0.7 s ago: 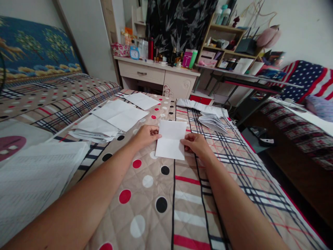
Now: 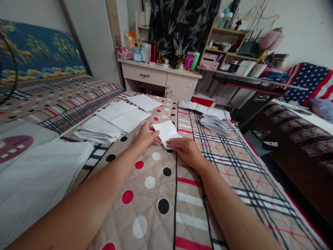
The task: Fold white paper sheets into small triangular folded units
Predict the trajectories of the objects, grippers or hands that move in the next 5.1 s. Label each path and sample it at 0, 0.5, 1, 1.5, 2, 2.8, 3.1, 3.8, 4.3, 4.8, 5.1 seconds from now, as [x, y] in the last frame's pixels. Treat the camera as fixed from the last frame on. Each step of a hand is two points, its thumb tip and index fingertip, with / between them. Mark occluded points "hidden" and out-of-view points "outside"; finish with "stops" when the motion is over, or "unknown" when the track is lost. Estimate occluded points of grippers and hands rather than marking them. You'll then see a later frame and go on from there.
small folded white paper: [167, 133] [173, 143] [170, 143] stops
left hand: [160, 131]/[154, 123] [166, 161]/[173, 157] [165, 163]/[171, 159] [164, 163]/[172, 161] [165, 163]/[172, 162] [163, 160]/[170, 161] [161, 159]/[171, 159] [163, 163]/[172, 160] stops
right hand: [171, 149]/[164, 148] [186, 157]/[182, 158] [182, 147]/[187, 154] [179, 148]/[187, 154] [180, 148]/[183, 151] [179, 148]/[181, 148] stops

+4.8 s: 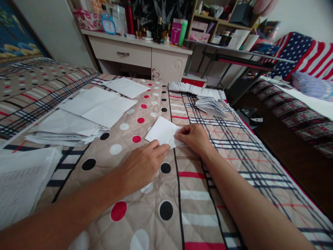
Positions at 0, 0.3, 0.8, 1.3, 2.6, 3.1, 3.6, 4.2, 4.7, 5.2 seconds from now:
left hand: [159, 158]/[168, 153] [159, 159]/[168, 154] [168, 145]/[173, 148] [167, 147]/[175, 147] [162, 148]/[181, 146] [162, 147]/[181, 147] [162, 148]/[181, 148] [162, 147]/[178, 146] [151, 131]/[150, 127] [157, 133]/[155, 119]
right hand: [176, 135]/[178, 136] [176, 135]/[178, 136] [177, 135]/[178, 136] [184, 132]/[186, 138] [191, 129]/[190, 133] [186, 140]/[191, 143] [192, 144]/[198, 143] [177, 137]/[178, 139] [170, 140]/[178, 140] [175, 139]/[181, 125]

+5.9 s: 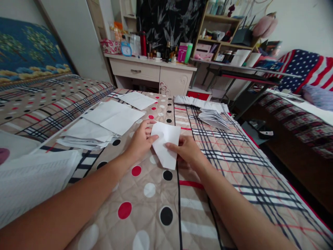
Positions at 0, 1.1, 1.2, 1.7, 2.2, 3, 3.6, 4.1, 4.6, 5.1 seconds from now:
small folded white paper: [165, 143] [163, 154] [163, 155] [162, 158] [164, 157] [161, 159] stops
left hand: [161, 138]/[157, 124] [158, 147]/[160, 148] [157, 151]/[160, 152] [156, 161]/[164, 159] [151, 157]/[164, 157] [153, 155]/[162, 153] [154, 155]/[160, 147] [154, 155]/[159, 148] [154, 155]/[159, 149] [153, 155]/[159, 152]
right hand: [168, 143]/[171, 144] [174, 142]/[172, 137] [174, 141]/[170, 138] [169, 152]/[165, 153] [174, 146]/[167, 145] [172, 152]/[167, 157] stops

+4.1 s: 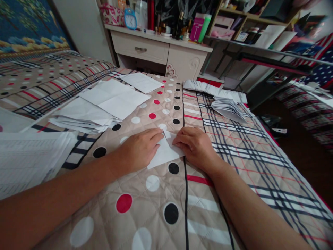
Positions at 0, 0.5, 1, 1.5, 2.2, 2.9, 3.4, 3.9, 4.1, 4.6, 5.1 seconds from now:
left hand: [159, 144]/[165, 137] [159, 144]/[165, 138] [157, 144]/[164, 142] [156, 144]/[164, 142] [154, 145]/[169, 143] [153, 146]/[169, 146] stops
right hand: [179, 141]/[174, 145] [178, 143]/[173, 147] [179, 142]/[173, 146] [178, 142]/[173, 147] [176, 142]/[172, 147] [184, 137]/[179, 140] [182, 134]/[186, 140] [180, 140]/[184, 139] [180, 140]/[184, 139] [171, 132]/[175, 134] [168, 132]/[169, 130]

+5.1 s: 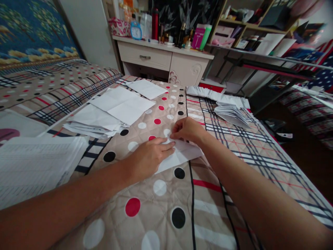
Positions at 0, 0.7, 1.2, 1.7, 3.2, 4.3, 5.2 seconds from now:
small folded white paper: [177, 153] [178, 152] [177, 152] [175, 153] [173, 166] [185, 162] [190, 169]
left hand: [161, 154]/[175, 151] [162, 153]/[176, 151] [161, 153]/[175, 151] [169, 151]/[175, 151] [178, 182]/[168, 168] [191, 179]/[181, 172] [176, 168]/[164, 160]
right hand: [172, 137]/[174, 135] [169, 135]/[174, 132] [189, 147]/[191, 143] [197, 150]/[196, 149] [185, 172]/[195, 152] [184, 169]/[182, 162] [185, 174]/[186, 164]

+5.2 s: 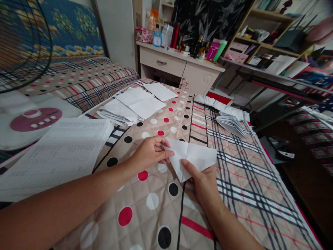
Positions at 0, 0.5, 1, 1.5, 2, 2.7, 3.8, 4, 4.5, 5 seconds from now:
small folded white paper: [187, 157] [186, 158] [186, 158] [187, 157] [187, 155] [188, 154] [181, 149] [180, 149] [190, 150] [190, 159]
left hand: [177, 154]/[169, 148] [178, 156]/[169, 154] [174, 154]/[168, 144] [168, 144]/[168, 131] [181, 158]/[175, 146] [186, 164]/[178, 155] [185, 167]/[176, 173] [185, 169]/[176, 173] [187, 170]/[179, 171] [176, 154]/[169, 158]
right hand: [183, 159]/[184, 154] [181, 160]/[184, 158] [182, 160]/[185, 157] [184, 160]/[187, 155] [184, 158]/[185, 154] [187, 156]/[188, 153] [199, 151]/[192, 167] [198, 151]/[192, 166] [192, 153]/[194, 160] [206, 151]/[198, 153]

